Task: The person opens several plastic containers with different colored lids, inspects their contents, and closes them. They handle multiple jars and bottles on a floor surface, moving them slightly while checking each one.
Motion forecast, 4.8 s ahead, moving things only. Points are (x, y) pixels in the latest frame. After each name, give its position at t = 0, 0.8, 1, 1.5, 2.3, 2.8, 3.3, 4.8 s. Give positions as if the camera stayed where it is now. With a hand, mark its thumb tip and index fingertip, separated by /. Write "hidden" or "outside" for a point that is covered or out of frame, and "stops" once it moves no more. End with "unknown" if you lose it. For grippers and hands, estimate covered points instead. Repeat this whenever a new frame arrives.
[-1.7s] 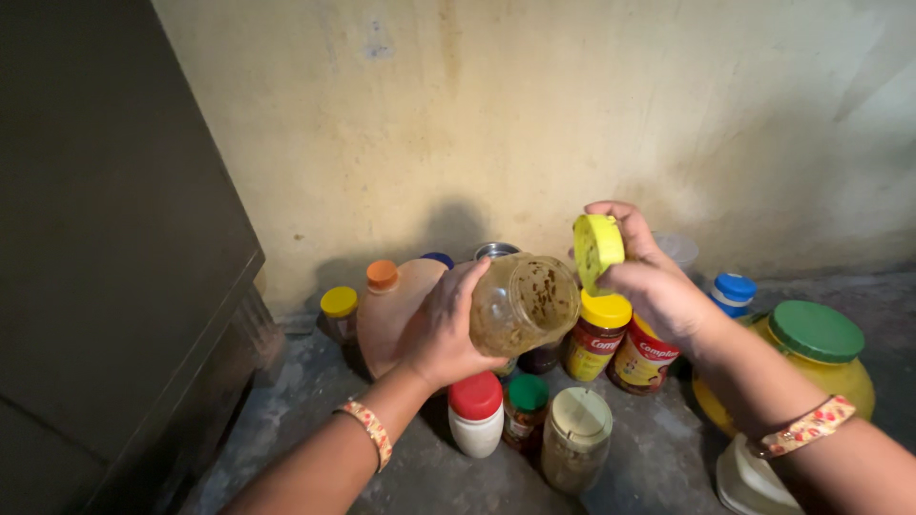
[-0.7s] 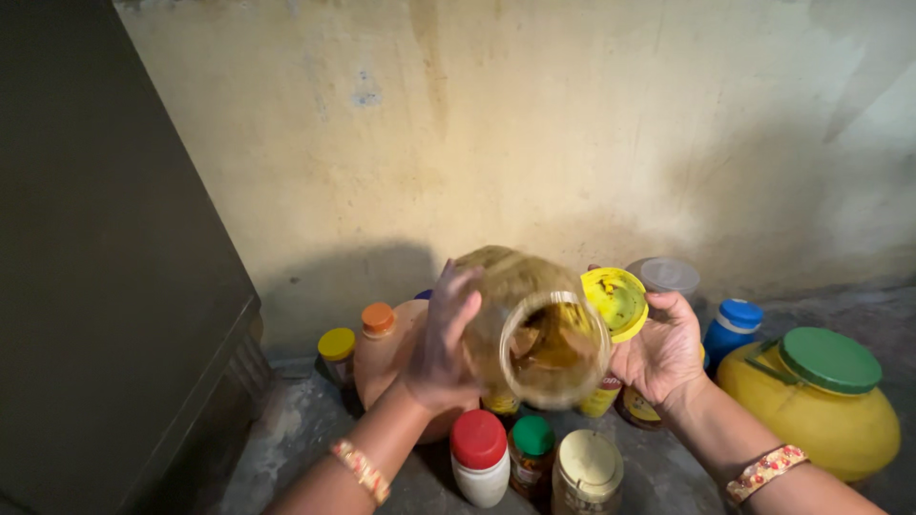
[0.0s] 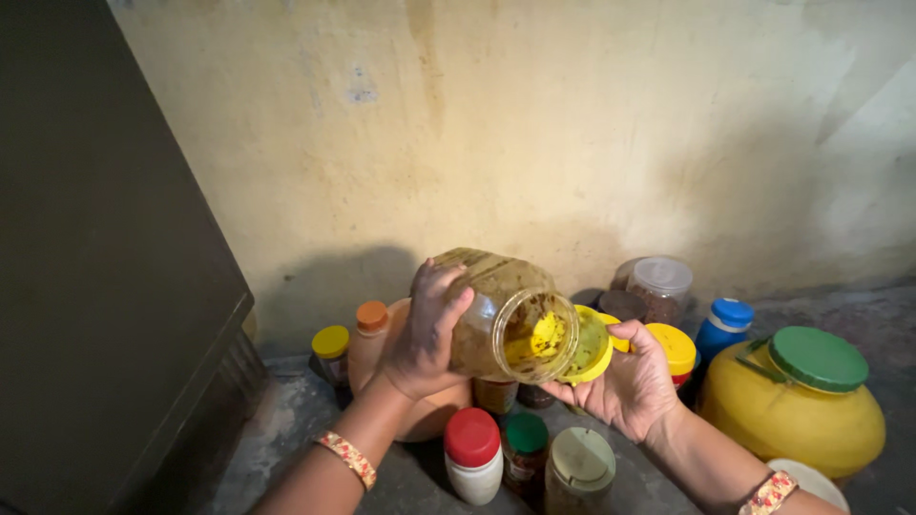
clear plastic pickle jar: (501, 315) (503, 291) (504, 300) (520, 299) (527, 303) (517, 302) (528, 300) (523, 322)
yellow pickle jar lid: (584, 346) (565, 361) (576, 357) (594, 352) (609, 338) (604, 338) (607, 339) (631, 297)
left hand: (496, 354)/(469, 292) (498, 334)/(474, 279) (502, 356)/(464, 275) (516, 360)/(463, 266) (518, 360)/(467, 268) (521, 359)/(461, 270) (519, 362)/(468, 271) (517, 384)/(466, 285)
right hand: (612, 325)/(556, 316) (603, 323)/(527, 327) (611, 323)/(546, 319) (626, 317)/(573, 310) (638, 306)/(588, 298) (637, 305)/(585, 299) (637, 307)/(584, 295) (686, 267)/(615, 245)

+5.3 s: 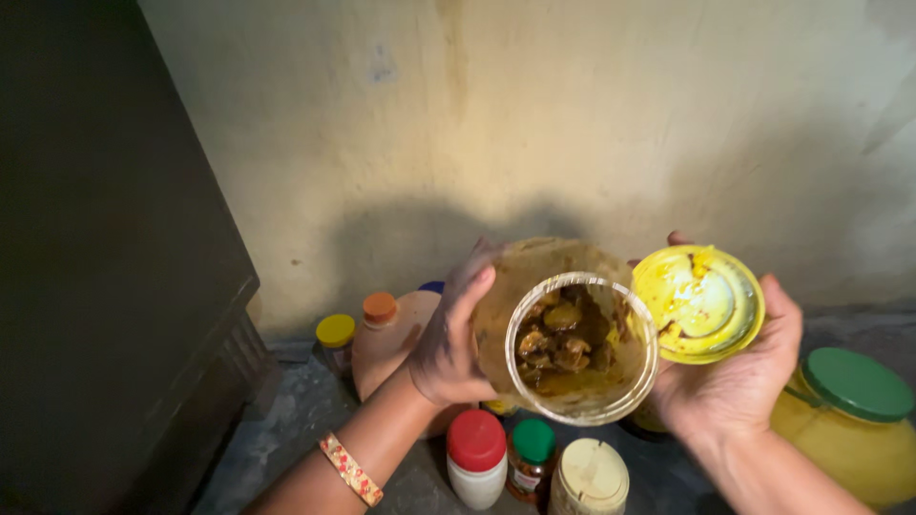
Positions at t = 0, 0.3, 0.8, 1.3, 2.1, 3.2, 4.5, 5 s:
clear plastic pickle jar: (561, 328) (568, 317) (570, 316) (563, 316) (550, 339) (547, 347) (550, 345) (557, 340)
yellow pickle jar lid: (697, 303) (709, 297) (707, 302) (674, 309) (604, 325) (596, 336) (600, 341) (606, 339)
left hand: (542, 383)/(489, 273) (547, 377)/(494, 258) (548, 389)/(496, 256) (542, 382)/(506, 267) (539, 394)/(527, 283) (535, 401)/(533, 294) (536, 401)/(538, 290) (541, 398)/(545, 290)
right hand: (774, 273)/(680, 241) (787, 272)/(696, 235) (783, 278)/(694, 243) (729, 284)/(671, 255) (593, 351)/(597, 284) (585, 390)/(592, 286) (588, 401)/(573, 299) (610, 398)/(587, 305)

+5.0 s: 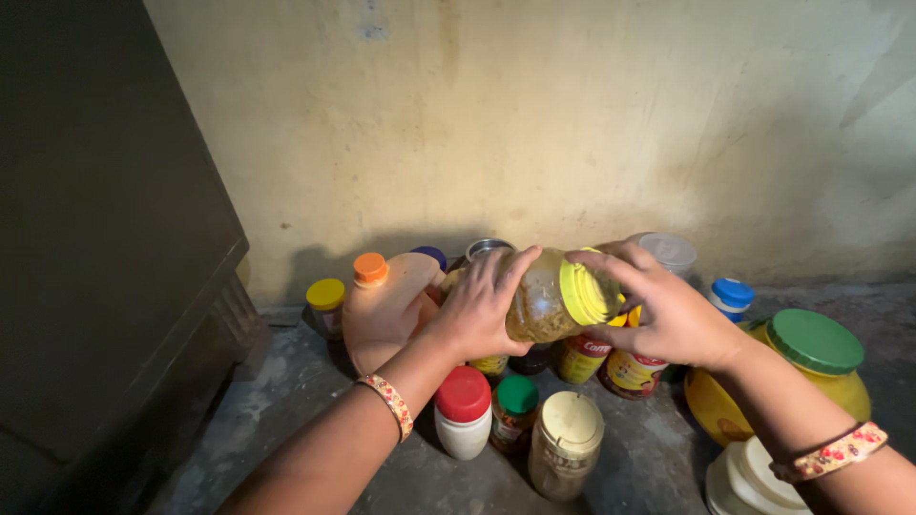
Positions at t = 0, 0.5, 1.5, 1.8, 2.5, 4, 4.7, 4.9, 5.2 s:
clear plastic pickle jar: (544, 295) (556, 298) (595, 287) (658, 284) (687, 397) (679, 421) (692, 506) outside outside
yellow pickle jar lid: (590, 289) (602, 286) (640, 257) (685, 234) (688, 339) (670, 380) (711, 444) (674, 463) (600, 482)
left hand: (528, 349)/(534, 248) (540, 348)/(545, 249) (603, 337)/(584, 239) (676, 335)/(618, 229) (708, 428)/(645, 338) (713, 460)/(633, 376) (710, 505)/(651, 405) outside/(624, 434) outside/(565, 426)
right hand: (592, 342)/(574, 258) (585, 315)/(601, 249) (616, 265)/(648, 226) (649, 248)/(690, 204) (655, 349)/(701, 316) (639, 379)/(684, 358) (659, 397)/(701, 425) (629, 427)/(614, 426) (571, 452)/(598, 467)

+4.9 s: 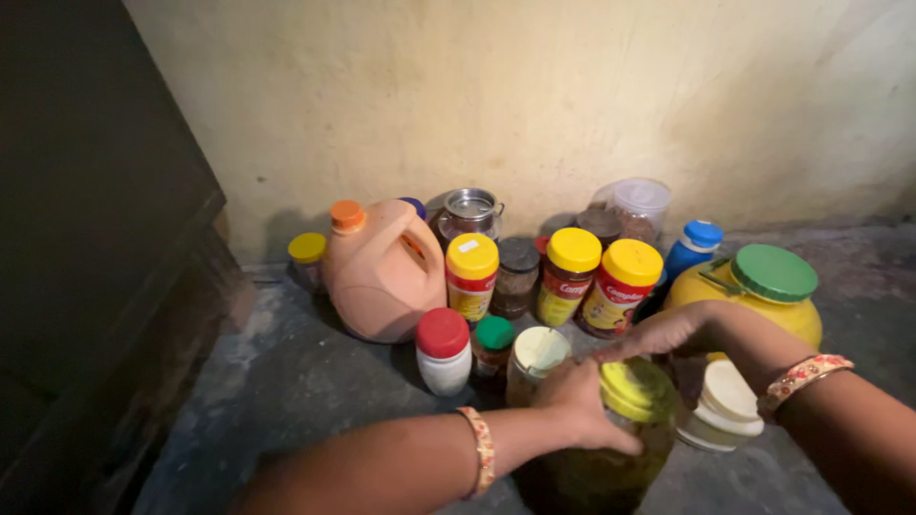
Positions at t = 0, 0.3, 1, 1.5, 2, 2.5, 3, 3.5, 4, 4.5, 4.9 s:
clear plastic pickle jar: (615, 446) (540, 449) (469, 416) (473, 399) stops
yellow pickle jar lid: (635, 389) (565, 407) (477, 379) (468, 364) stops
small jar of white powder: (717, 412) (717, 412) (717, 412) (717, 412) (717, 412) (717, 412) (717, 412) (739, 401) (665, 363) (656, 347) (668, 310)
cream lid of white powder jar: (734, 389) (734, 389) (734, 389) (734, 389) (734, 389) (734, 389) (734, 389) (745, 381) (666, 342) (662, 327) (675, 286)
left hand: (640, 453)/(593, 368) (557, 463)/(536, 360) (462, 425)/(479, 344) (436, 387)/(485, 329) (529, 321)/(528, 301) (657, 362)/(646, 313) (702, 413)/(693, 345) (682, 432)/(669, 355) (679, 424)/(613, 345) (667, 408)/(619, 349) (675, 366)/(622, 299)
right hand: (594, 357)/(583, 361) (538, 379)/(565, 396) (472, 363)/(492, 390) (484, 347)/(496, 350) (537, 316)/(540, 308) (664, 339)/(653, 308) (727, 430)/(704, 360) (718, 426)/(700, 364) (628, 376)/(654, 342) (623, 364)/(653, 336) (637, 335)/(641, 290)

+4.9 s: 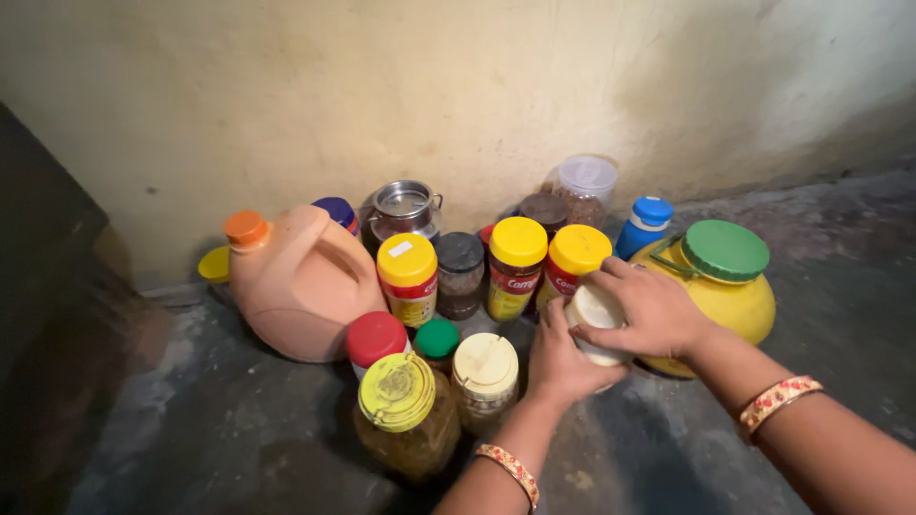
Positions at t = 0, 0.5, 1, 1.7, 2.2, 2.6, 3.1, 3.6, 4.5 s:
small jar of white powder: (595, 336) (558, 330) (521, 310) (505, 304) (474, 294) (454, 287) (462, 285) (476, 281) (478, 274)
cream lid of white powder jar: (600, 308) (578, 293) (538, 276) (517, 277) (555, 206) (559, 284) (555, 299) (543, 316) (538, 314)
left hand: (626, 364)/(566, 295) (591, 344)/(550, 260) (573, 326)/(518, 234) (551, 328)/(508, 237) (533, 321)/(483, 233) (508, 307)/(463, 229) (492, 310)/(464, 235) (486, 305)/(487, 233) (492, 302)/(500, 232)
right hand: (581, 338)/(584, 285) (590, 328)/(545, 269) (536, 303)/(513, 231) (520, 304)/(502, 231) (573, 208)/(550, 162) (597, 245)/(553, 252) (583, 258)/(537, 273) (574, 279)/(527, 289) (569, 280)/(532, 284)

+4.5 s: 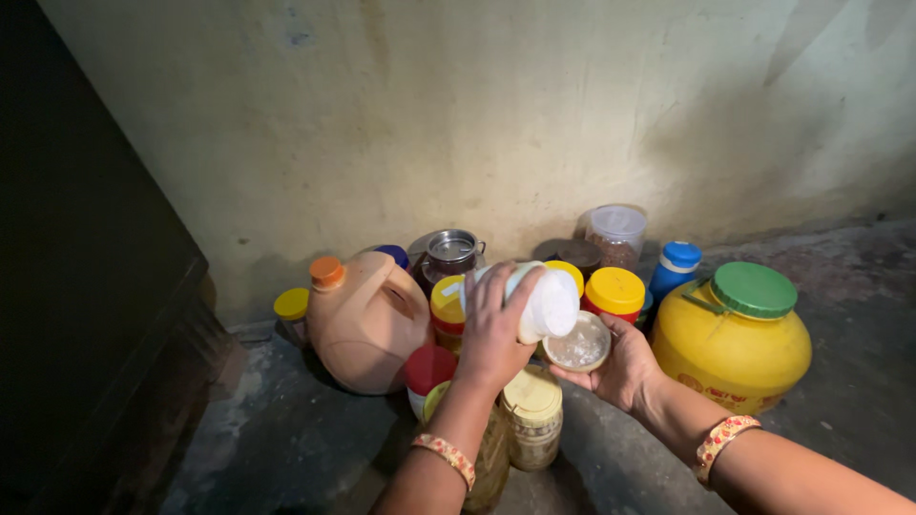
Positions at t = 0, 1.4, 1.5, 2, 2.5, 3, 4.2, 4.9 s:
small jar of white powder: (535, 302) (505, 300) (507, 300) (534, 316) (535, 317) (538, 322) (527, 323) (527, 330)
cream lid of white powder jar: (577, 340) (586, 318) (591, 310) (608, 289) (593, 261) (542, 267) (531, 297) (528, 308)
left hand: (535, 331)/(543, 271) (526, 329)/(478, 268) (528, 330)/(479, 270) (552, 344)/(507, 282) (557, 349)/(510, 284) (559, 357)/(514, 290) (559, 355)/(504, 289) (563, 358)/(514, 299)
right hand: (603, 313)/(569, 317) (620, 294)/(570, 299) (627, 288)/(576, 290) (647, 273)/(600, 265) (629, 241)/(584, 233) (548, 267)/(530, 253) (520, 318)/(511, 273) (505, 338)/(534, 295)

